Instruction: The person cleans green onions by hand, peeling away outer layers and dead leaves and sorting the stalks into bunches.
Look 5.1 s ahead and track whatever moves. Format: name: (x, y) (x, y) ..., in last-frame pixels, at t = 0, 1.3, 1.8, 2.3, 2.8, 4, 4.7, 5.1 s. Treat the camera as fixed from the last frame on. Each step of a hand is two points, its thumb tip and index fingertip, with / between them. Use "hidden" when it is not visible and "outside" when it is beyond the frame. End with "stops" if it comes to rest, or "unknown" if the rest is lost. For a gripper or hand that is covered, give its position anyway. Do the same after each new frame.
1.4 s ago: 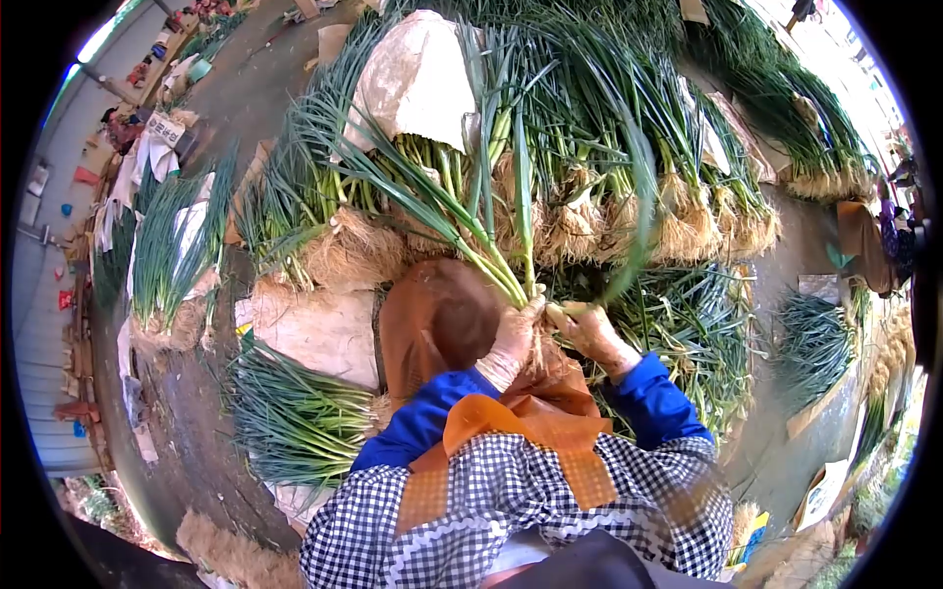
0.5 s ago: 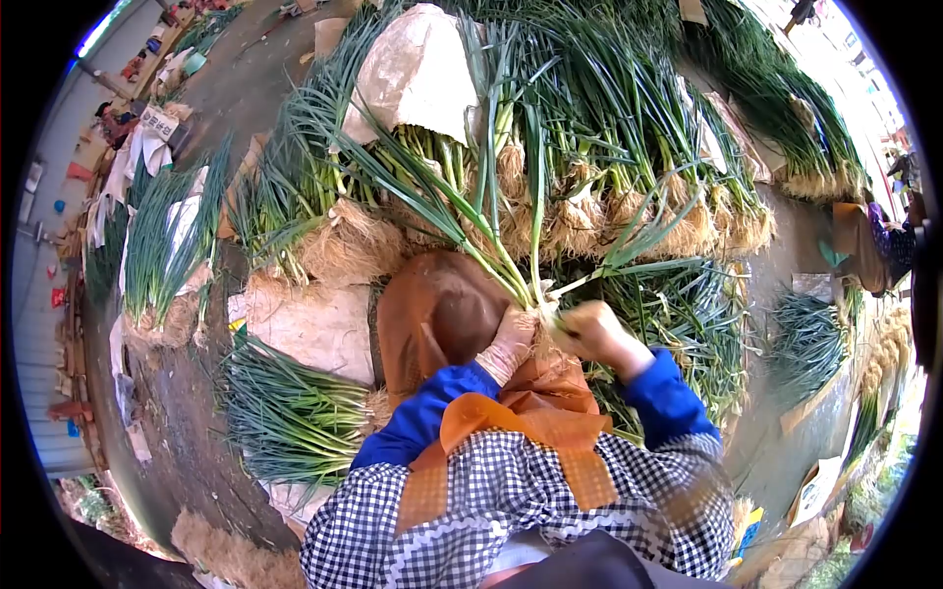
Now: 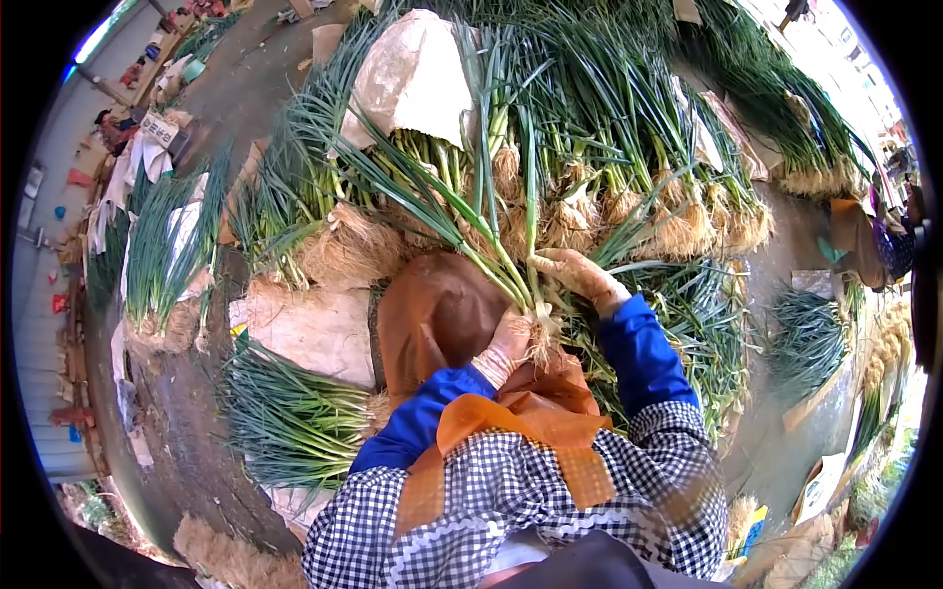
bunch of green onions: (489, 236) (496, 232) (498, 236) (499, 240) (501, 241) (487, 230) (491, 230) (517, 239)
green onion with roots: hidden hidden hidden hidden hidden (633, 175) (615, 184) (586, 219)
left hand: (542, 308)/(544, 299) (527, 293)/(545, 293) (547, 300)/(553, 300) (552, 300)/(552, 304) (551, 300)/(552, 301) (567, 286)/(569, 279) (564, 288)/(568, 281) (577, 312)/(578, 309)
right hand: (536, 265)/(534, 263) (566, 254)/(551, 263) (556, 246)/(569, 245) (627, 276)/(629, 278) (646, 222)/(638, 240) (619, 242)/(617, 253) (629, 235)/(629, 241) (572, 258)/(589, 259)

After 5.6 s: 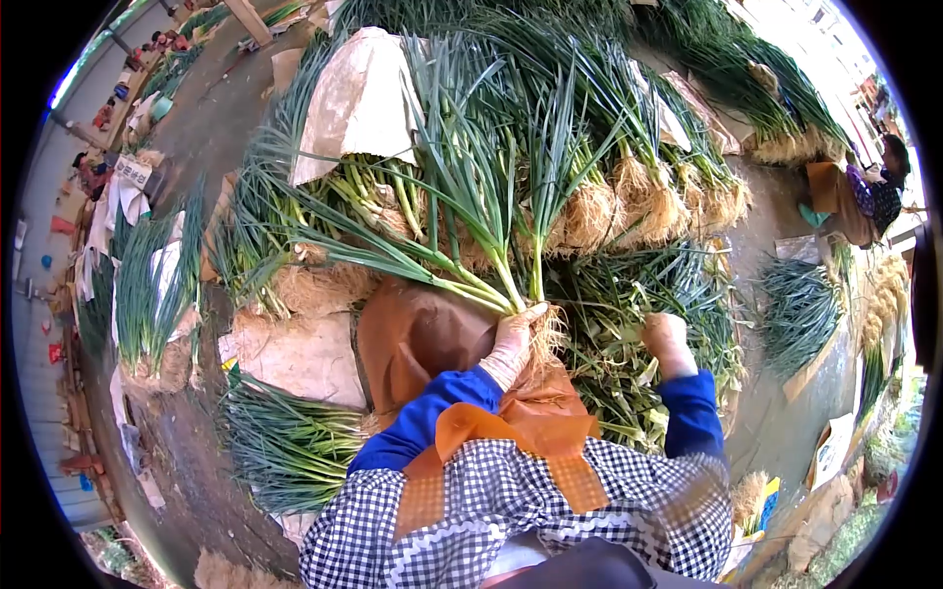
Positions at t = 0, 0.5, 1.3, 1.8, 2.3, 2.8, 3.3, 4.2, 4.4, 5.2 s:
bunch of green onions: (486, 243) (476, 243) (483, 237) (481, 248) (484, 245) (482, 247) (484, 246) (472, 223) (447, 218) (487, 236)
left hand: (542, 307)/(543, 304) (537, 304)/(533, 302) (524, 296)/(531, 307) (534, 308)/(535, 309) (527, 302)/(534, 304) (536, 312)/(540, 309) (538, 307)/(536, 294) (514, 306)/(536, 268) (503, 289)/(508, 241) (545, 303)/(552, 298)
right hand: (627, 319)/(641, 327) (539, 257)/(546, 253) (648, 323)/(653, 321) (542, 261)/(560, 273) (564, 270)/(559, 270) (540, 255)/(552, 261) (532, 270)/(543, 275) (593, 207)/(603, 220) (587, 288)/(603, 295) (575, 311)/(584, 316)

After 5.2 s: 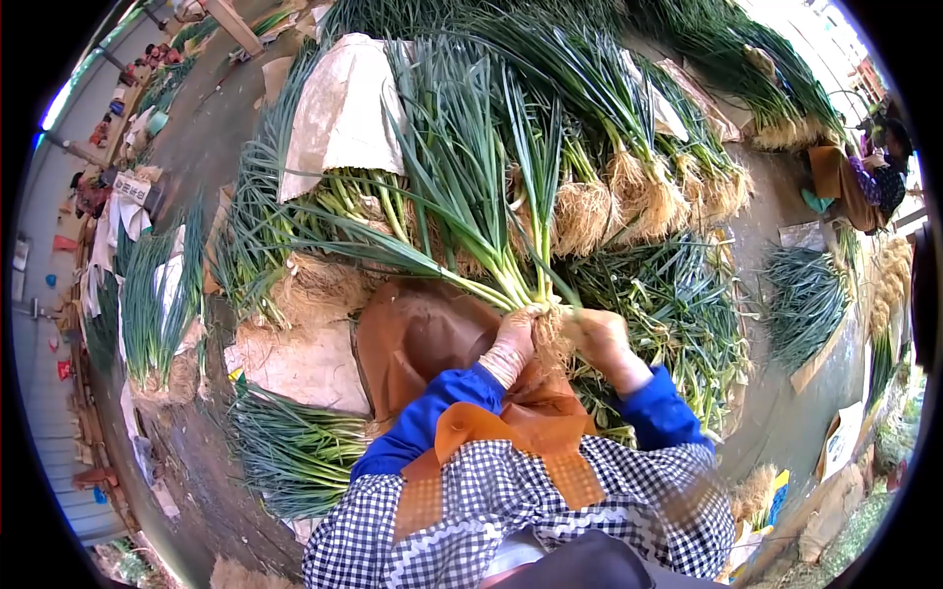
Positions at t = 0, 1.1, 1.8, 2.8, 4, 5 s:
green onion with roots: hidden hidden hidden (572, 186) (569, 247) (560, 245)
left hand: (540, 305)/(548, 300) (529, 311)/(535, 304) (525, 309)/(531, 298) (516, 312)/(538, 293) (543, 314)/(554, 304) (540, 316)/(542, 304)
right hand: (569, 313)/(579, 318) (520, 237)/(531, 230) (607, 310)/(616, 295) (583, 235)/(591, 239) (586, 296)/(581, 307) (554, 292)/(569, 298)

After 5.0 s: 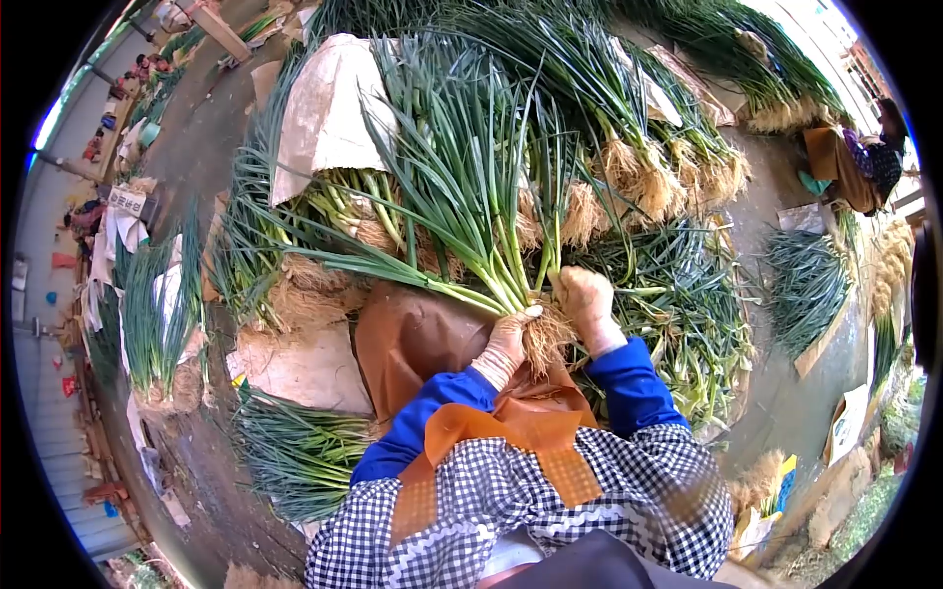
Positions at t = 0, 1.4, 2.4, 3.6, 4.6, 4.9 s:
bunch of green onions: (479, 243) (477, 239) (482, 238) (416, 200) (424, 261) (424, 261)
left hand: (536, 309)/(538, 296) (513, 308)/(530, 293) (522, 312)/(540, 303) (389, 297)/(431, 264) (521, 311)/(531, 293) (517, 316)/(538, 295)
right hand: (549, 284)/(565, 290) (543, 285)/(534, 288) (557, 244)/(558, 217) (642, 231)/(644, 233) (537, 279)/(539, 279) (540, 222)/(523, 234)

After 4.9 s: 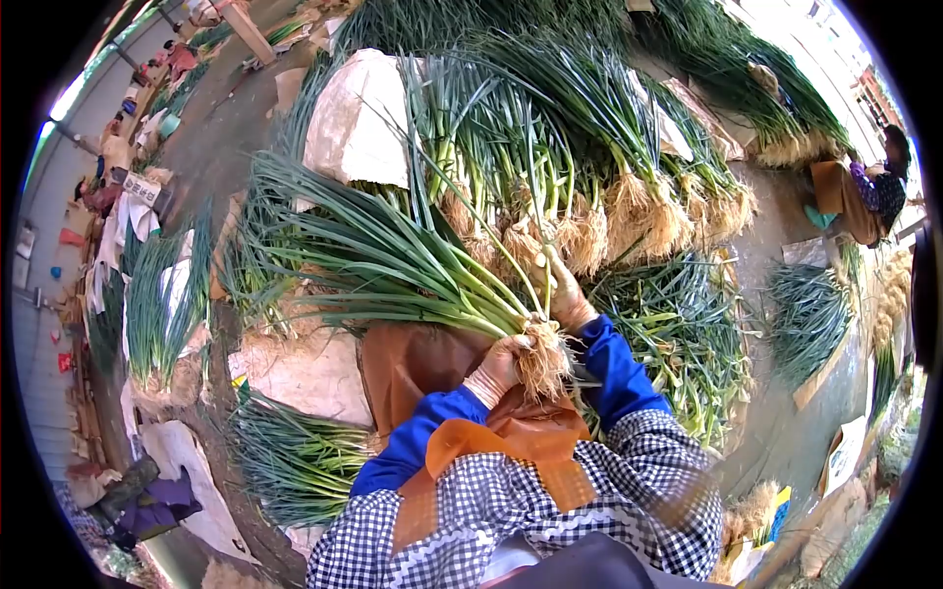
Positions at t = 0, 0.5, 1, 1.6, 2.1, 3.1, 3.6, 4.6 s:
bunch of green onions: (439, 280) (434, 278) (438, 284) (434, 285) (418, 278) (443, 282) (454, 271) (450, 270)
green onion with roots: hidden hidden hidden hidden (557, 168) (614, 232) (560, 220) (556, 214)
left hand: (525, 339)/(546, 320) (516, 336)/(535, 316) (524, 327)/(537, 316) (514, 334)/(533, 320) (501, 320)/(518, 304) (535, 330)/(543, 324) (529, 321)/(541, 305) (516, 326)/(529, 310)
right hand: (553, 250)/(536, 261) (584, 283)/(598, 284) (542, 294)/(539, 295) (538, 282)/(528, 288) (557, 196)/(566, 207) (588, 306)/(590, 312) (587, 359)/(588, 354) (536, 225)/(546, 234)

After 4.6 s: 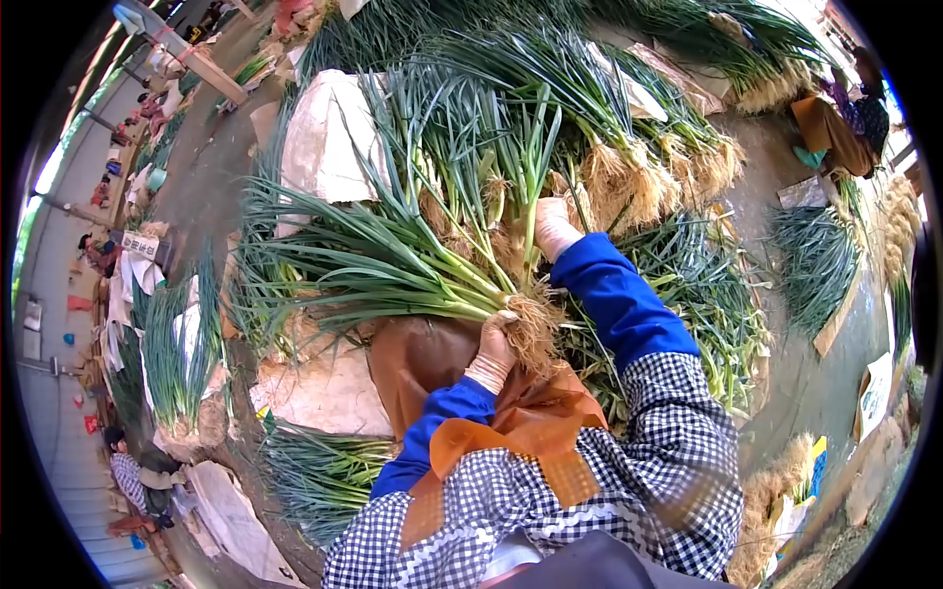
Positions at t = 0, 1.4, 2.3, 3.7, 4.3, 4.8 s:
bunch of green onions: (435, 272) (440, 270) (266, 376) (336, 366) (353, 365) (359, 363)
green onion with roots: (532, 199) (531, 219) hidden hidden hidden hidden
left hand: (508, 316)/(519, 298) (482, 314)/(504, 298) (261, 413)/(277, 360) (355, 411)/(385, 384) (371, 408)/(403, 390) (378, 414)/(414, 387)
right hand: (516, 214)/(528, 220) (546, 282)/(540, 266) (325, 317)/(317, 312) (425, 417)/(437, 415) (458, 445)/(468, 435) (484, 372)/(469, 356)

